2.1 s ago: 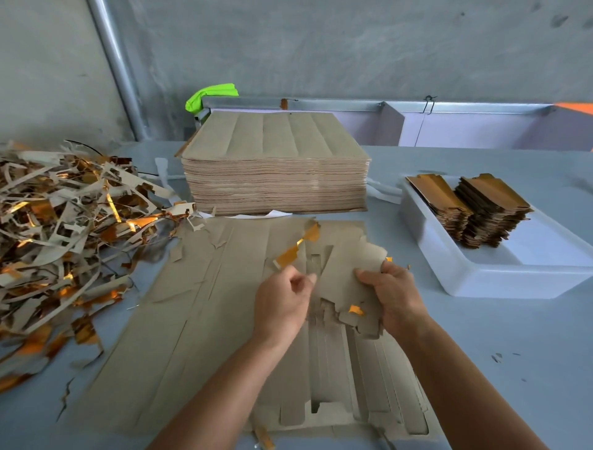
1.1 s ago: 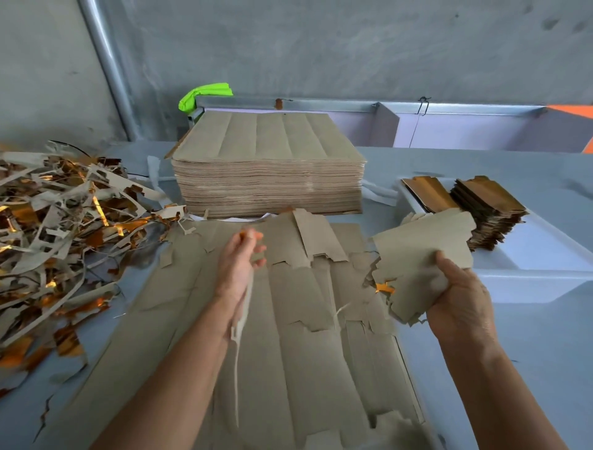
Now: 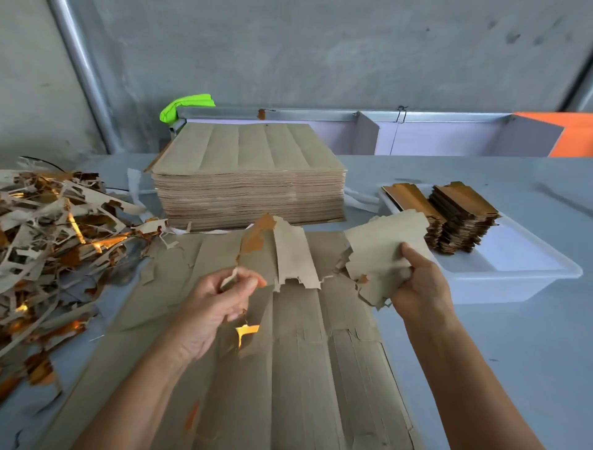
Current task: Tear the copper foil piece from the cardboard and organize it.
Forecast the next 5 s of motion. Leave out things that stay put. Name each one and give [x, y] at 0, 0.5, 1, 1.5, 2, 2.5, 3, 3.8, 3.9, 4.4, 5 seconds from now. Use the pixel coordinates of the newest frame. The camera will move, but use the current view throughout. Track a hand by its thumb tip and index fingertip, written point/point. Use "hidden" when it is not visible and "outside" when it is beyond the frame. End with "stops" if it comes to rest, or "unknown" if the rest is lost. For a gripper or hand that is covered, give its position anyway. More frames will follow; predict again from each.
bundle of copper foil card pieces: [385, 255] [340, 242] [383, 248] [320, 267] [354, 270] [361, 260] [323, 271] [358, 260] [392, 253] [386, 245] [365, 245]
die-cut foil-backed cardboard sheet: [273, 329] [264, 335] [251, 325] [261, 340] [263, 332] [260, 326] [260, 337] [276, 345] [270, 341] [256, 337] [280, 344]
left hand: [264, 285]/[266, 285] [320, 310]/[311, 316] [189, 247]/[202, 304] [280, 295]/[289, 258] [280, 265]/[278, 267] [237, 244]/[241, 247] [308, 288]/[309, 302] [297, 277]/[292, 283] [269, 267]/[268, 278] [227, 279]/[219, 247] [320, 275]/[319, 286]
right hand: [394, 245]/[391, 242] [350, 231]/[343, 224] [395, 230]/[400, 235] [329, 253]/[334, 254] [363, 253]/[368, 257] [371, 246]/[373, 244] [330, 263]/[323, 263] [366, 250]/[365, 243] [400, 241]/[403, 235] [397, 235]/[403, 232] [369, 237]/[376, 232]

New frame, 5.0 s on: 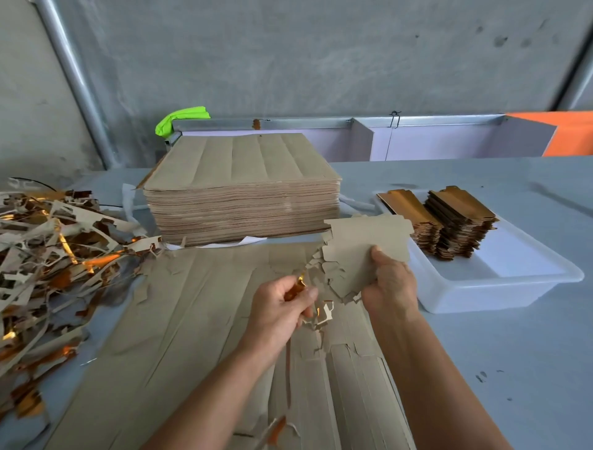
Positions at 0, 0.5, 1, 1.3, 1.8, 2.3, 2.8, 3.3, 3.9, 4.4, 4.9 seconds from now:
bundle of copper foil card pieces: [361, 255] [360, 255] [340, 255] [352, 256] [337, 274] [335, 289] [360, 291] [344, 279] [321, 279] [317, 294] [302, 294]
die-cut foil-backed cardboard sheet: [278, 362] [245, 357] [250, 354] [250, 354] [250, 354] [250, 354] [250, 354] [261, 327] [266, 348] [253, 353] [252, 361]
left hand: [316, 289]/[315, 301] [193, 279]/[147, 283] [328, 301]/[327, 306] [301, 304]/[302, 308] [272, 261]/[283, 268] [302, 267]/[311, 277] [296, 279]/[276, 254] [253, 212]/[258, 227] [280, 227]/[299, 245] [230, 220]/[230, 224] [276, 265]/[259, 236]
right hand: [365, 247]/[372, 242] [363, 252]/[365, 253] [342, 253]/[352, 249] [362, 251]/[384, 238] [339, 266]/[345, 242] [324, 282]/[330, 268] [358, 280]/[372, 270] [348, 269]/[331, 253] [293, 261]/[295, 267] [306, 279]/[305, 286] [301, 276]/[296, 281]

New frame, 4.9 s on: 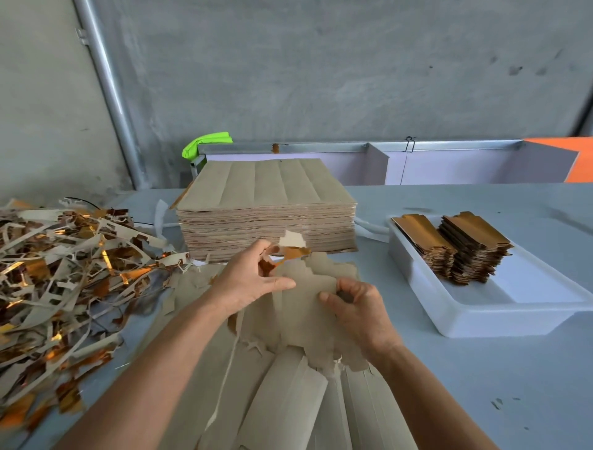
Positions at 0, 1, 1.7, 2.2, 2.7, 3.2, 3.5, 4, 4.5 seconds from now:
bundle of copper foil card pieces: [320, 311] [336, 281] [396, 283] [346, 258] [381, 253] [395, 255] [367, 271] [333, 294] [346, 297]
die-cut foil-backed cardboard sheet: [273, 371] [285, 389] [276, 382] [317, 409] [287, 390] [254, 380] [265, 378] [276, 375] [262, 383]
left hand: [296, 283]/[280, 255] [313, 313]/[286, 306] [259, 300]/[261, 295] [319, 354]/[330, 344] [277, 313]/[284, 307] [240, 297]/[249, 287] [249, 293]/[253, 291] [269, 280]/[271, 289] [254, 271]/[255, 286]
right hand: [319, 294]/[315, 298] [351, 266]/[351, 279] [417, 260]/[427, 238] [360, 237]/[377, 215] [400, 236]/[425, 221] [420, 242]/[444, 221] [393, 256]/[393, 224] [328, 266]/[318, 273] [361, 274]/[362, 282]

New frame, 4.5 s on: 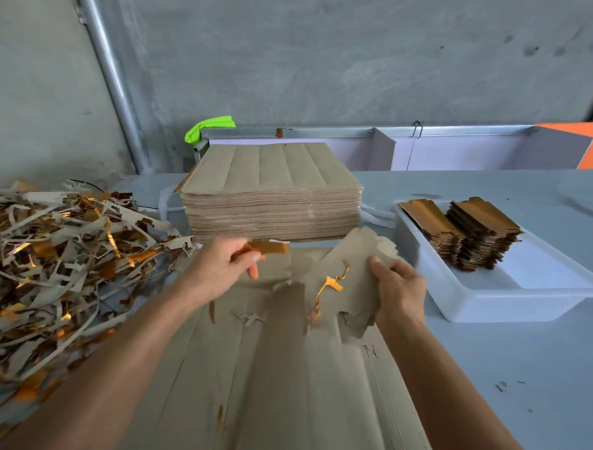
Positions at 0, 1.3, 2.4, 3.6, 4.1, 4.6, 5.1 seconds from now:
bundle of copper foil card pieces: [352, 280] [333, 305] [331, 327] [343, 295] [388, 284] [346, 311] [328, 244]
die-cut foil-backed cardboard sheet: [269, 362] [269, 350] [234, 385] [261, 355] [212, 340] [258, 351] [265, 350]
left hand: [260, 254]/[261, 268] [267, 280]/[269, 283] [250, 412]/[276, 349] [324, 363]/[302, 305] [269, 332]/[275, 333] [250, 244]/[273, 235] [260, 198]/[281, 206]
right hand: [368, 258]/[369, 266] [338, 287]/[325, 275] [330, 313]/[313, 313] [357, 272]/[354, 281] [397, 266]/[405, 260] [349, 293]/[363, 258] [336, 257]/[315, 242]

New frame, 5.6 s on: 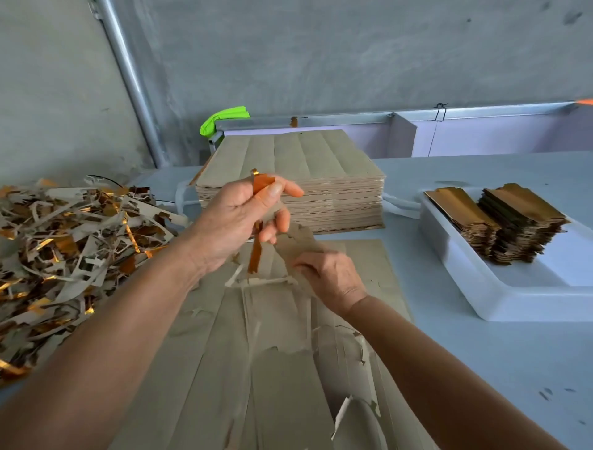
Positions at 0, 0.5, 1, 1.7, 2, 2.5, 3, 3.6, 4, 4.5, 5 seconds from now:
bundle of copper foil card pieces: [301, 255] [284, 260] [308, 247] [379, 248] [344, 271] [316, 288] [338, 271] [370, 236] [390, 237] [400, 236] [354, 292]
die-cut foil-backed cardboard sheet: [283, 353] [271, 356] [275, 358] [259, 347] [292, 347] [287, 372] [267, 378] [248, 342] [245, 338] [248, 336] [249, 322]
left hand: [282, 186]/[303, 195] [281, 172]/[302, 184] [265, 258]/[254, 215] [250, 254]/[244, 231] [267, 250]/[262, 237] [287, 249]/[280, 246] [227, 227]/[231, 235] [279, 303]/[264, 278] [260, 301]/[261, 281] [252, 265]/[252, 261] [273, 249]/[264, 250]
right hand: [299, 263]/[294, 263] [272, 279]/[275, 272] [308, 242]/[307, 239] [395, 236]/[400, 204] [337, 260]/[323, 270] [307, 277]/[313, 286] [343, 256]/[352, 271] [371, 225]/[375, 240] [399, 229]/[405, 245] [404, 233]/[409, 234] [355, 285]/[315, 258]

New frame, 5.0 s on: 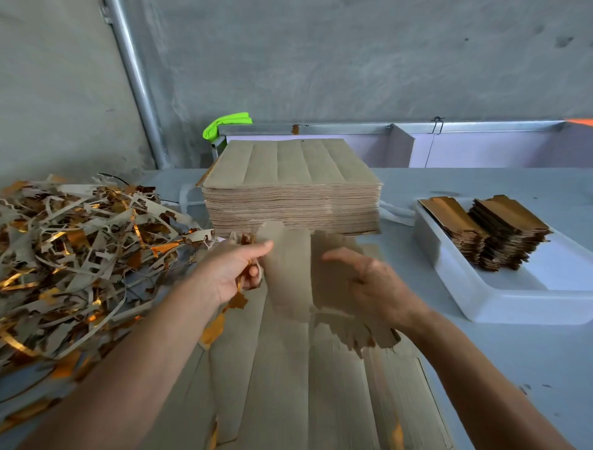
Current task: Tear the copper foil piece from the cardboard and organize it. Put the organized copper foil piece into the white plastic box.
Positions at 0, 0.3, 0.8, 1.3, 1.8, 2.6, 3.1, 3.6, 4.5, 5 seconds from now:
bundle of copper foil card pieces: [350, 289] [322, 283] [320, 298] [367, 268] [377, 238] [349, 278] [342, 289] [340, 306] [359, 332] [359, 339]
die-cut foil-backed cardboard sheet: [255, 311] [243, 320] [236, 327] [244, 321] [276, 334] [225, 338] stops
left hand: [276, 247]/[267, 248] [289, 254]/[279, 257] [289, 243]/[279, 253] [228, 231]/[226, 242] [277, 225]/[271, 241] [331, 239]/[316, 258] [345, 302]/[341, 276] [360, 319]/[356, 296] [346, 315]/[329, 248] [331, 322]/[333, 308]
right hand: [352, 282]/[315, 257] [318, 275]/[330, 242] [309, 289]/[312, 269] [367, 249]/[376, 247] [380, 226]/[391, 220] [351, 278]/[350, 252] [360, 276]/[366, 255] [327, 289]/[328, 285] [346, 315]/[341, 326] [405, 305]/[385, 319]

